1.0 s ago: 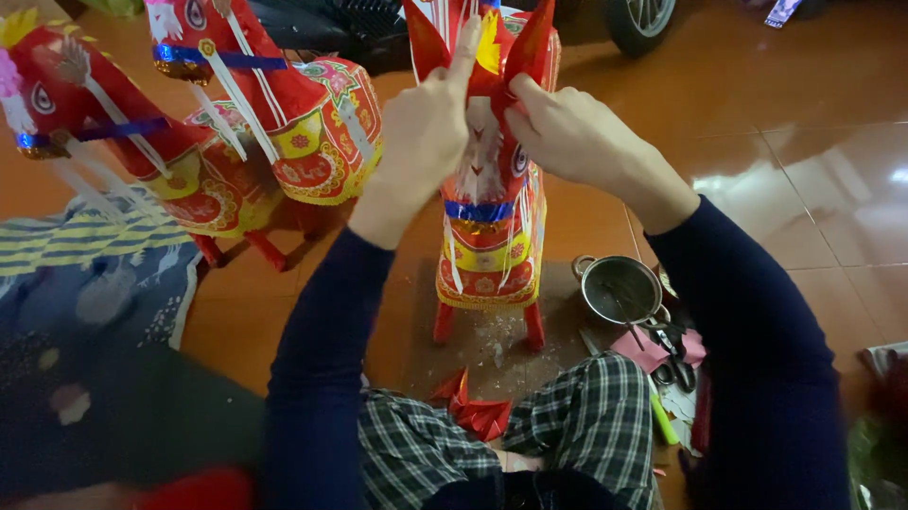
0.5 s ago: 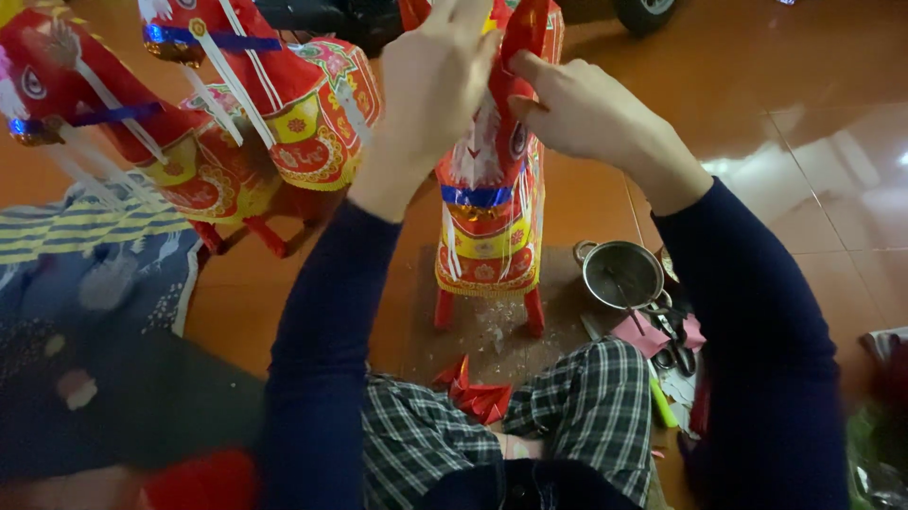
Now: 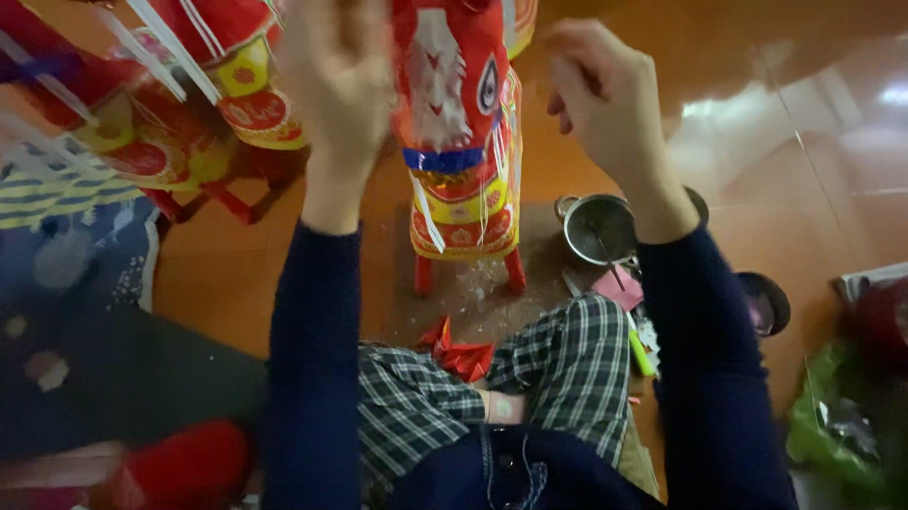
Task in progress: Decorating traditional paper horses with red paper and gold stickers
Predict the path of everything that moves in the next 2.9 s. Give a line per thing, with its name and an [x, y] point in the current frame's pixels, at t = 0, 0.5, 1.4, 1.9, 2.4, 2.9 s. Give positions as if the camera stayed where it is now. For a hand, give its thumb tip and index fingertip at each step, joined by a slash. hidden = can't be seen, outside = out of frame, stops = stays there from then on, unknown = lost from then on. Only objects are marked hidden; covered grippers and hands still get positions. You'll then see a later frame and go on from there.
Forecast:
pink paper flower cutout: hidden [751, 308] [751, 308] [751, 308] [745, 304] [769, 291]
left hand: outside [356, 165]/[374, 145] [463, 329]/[468, 325] [468, 341]/[471, 342] [474, 342]/[478, 345] [473, 348]/[476, 347]
right hand: [555, 58]/[539, 50] [571, 158]/[557, 150] [685, 345]/[682, 350] [764, 307]/[775, 283] [753, 316]/[760, 298] [761, 307]/[780, 298]

